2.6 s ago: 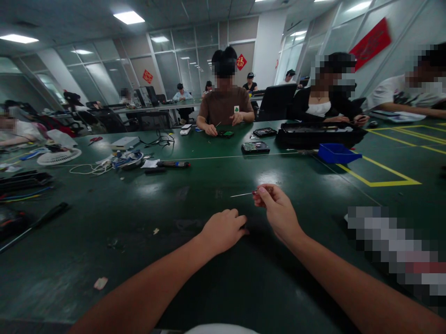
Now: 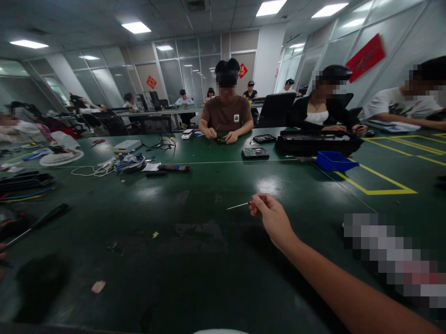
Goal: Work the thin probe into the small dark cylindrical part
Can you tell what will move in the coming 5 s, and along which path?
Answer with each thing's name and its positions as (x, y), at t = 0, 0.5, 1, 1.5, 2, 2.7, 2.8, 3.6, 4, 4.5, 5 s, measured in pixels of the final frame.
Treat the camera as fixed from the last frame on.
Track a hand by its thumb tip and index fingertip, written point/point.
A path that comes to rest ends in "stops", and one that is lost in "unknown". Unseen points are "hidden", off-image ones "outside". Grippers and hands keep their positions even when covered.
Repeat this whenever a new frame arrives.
small red-handled screwdriver probe: (248, 203) (248, 204) (249, 215) (250, 203) (249, 204) (246, 206) (246, 207) (247, 205) (249, 205) (249, 204) (247, 211)
small dark cylindrical part: hidden hidden (211, 198) (222, 213) (222, 213) (220, 212) (220, 210) (221, 211) (223, 213) stops
right hand: (253, 195)/(251, 200) (252, 196)/(251, 201) (248, 199)/(252, 212) (258, 195)/(254, 197) (255, 196)/(252, 199) (249, 204)/(249, 206) (249, 205)/(247, 204) (252, 199)/(252, 200) (257, 194)/(254, 200) (258, 196)/(254, 199) (252, 209)/(249, 207)

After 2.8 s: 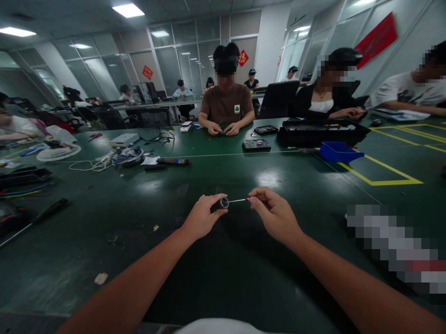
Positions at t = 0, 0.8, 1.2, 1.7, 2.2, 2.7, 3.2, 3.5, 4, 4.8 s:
small dark cylindrical part: (220, 203) (221, 203) (223, 206) (223, 206) (224, 207) (224, 207) (223, 206) (219, 202) (241, 230) (217, 212)
small round metal insert: (224, 202) (225, 201) (228, 204) (228, 204) (229, 206) (228, 206) (233, 206) hidden hidden hidden
left hand: (225, 210)/(228, 197) (225, 209)/(228, 196) (229, 212)/(231, 198) (228, 213)/(231, 197) (228, 213)/(231, 198) (228, 213)/(232, 198) (226, 212)/(229, 199) (224, 208)/(225, 196) (245, 236)/(247, 222) (228, 214)/(229, 212)
right hand: (250, 197)/(248, 197) (253, 191)/(252, 192) (258, 186)/(255, 192) (259, 188)/(255, 191) (253, 202)/(249, 199) (258, 196)/(254, 196) (255, 196)/(253, 197) (256, 193)/(253, 192) (254, 193)/(251, 191) (252, 196)/(248, 193)

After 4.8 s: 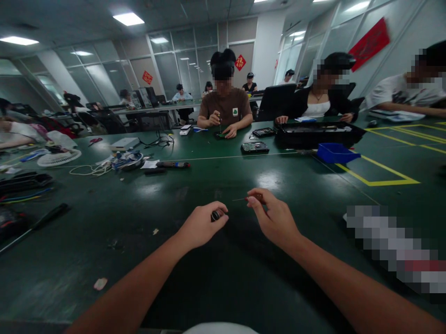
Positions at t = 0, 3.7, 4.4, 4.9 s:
small red-handled screwdriver probe: (247, 199) (241, 206) stops
small dark cylindrical part: (217, 215) hidden hidden (97, 205)
right hand: (251, 198)/(247, 195) (244, 204)/(240, 203) stops

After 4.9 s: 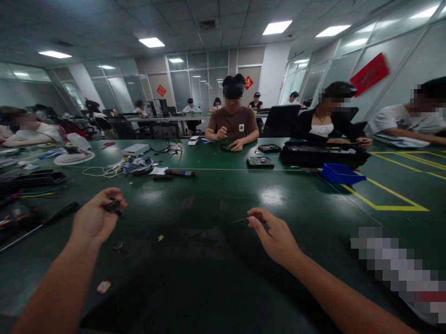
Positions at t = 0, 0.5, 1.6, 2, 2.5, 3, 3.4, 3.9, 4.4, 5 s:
small red-handled screwdriver probe: (247, 219) (248, 226) (247, 216) (250, 219) (249, 219) (251, 217) (253, 213) (250, 217) (255, 216) (253, 219)
small dark cylindrical part: (112, 206) (222, 218) (222, 219) (225, 221) stops
left hand: (116, 202)/(118, 193) (226, 222)/(230, 212) (225, 225)/(231, 212) (227, 227)/(232, 214) stops
right hand: (251, 217)/(247, 215) (249, 218)/(247, 223) (254, 213)/(251, 216) (254, 216)/(250, 220) (257, 211)/(251, 215) (259, 205)/(255, 213) (262, 205)/(258, 208) (258, 212)/(254, 213) (262, 210)/(259, 211) (258, 213)/(255, 214)

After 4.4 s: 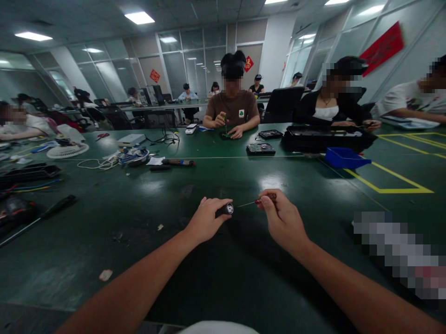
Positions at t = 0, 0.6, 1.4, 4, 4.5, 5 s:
small dark cylindrical part: (225, 210) (226, 210) (225, 207) hidden hidden (60, 214)

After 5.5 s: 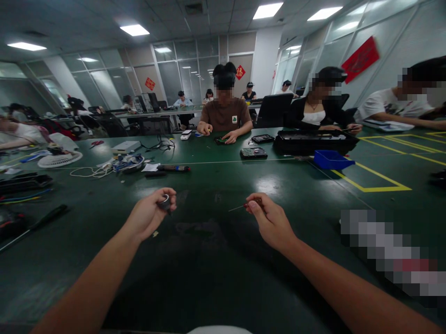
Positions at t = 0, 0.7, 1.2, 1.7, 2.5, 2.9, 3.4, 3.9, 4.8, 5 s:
small dark cylindrical part: (164, 201) (217, 214) (218, 212) (219, 214) stops
left hand: (167, 199)/(172, 193) (221, 220)/(228, 209) (221, 218)/(226, 206) (222, 220)/(227, 208) (222, 218)/(227, 206) (224, 218)/(227, 207) stops

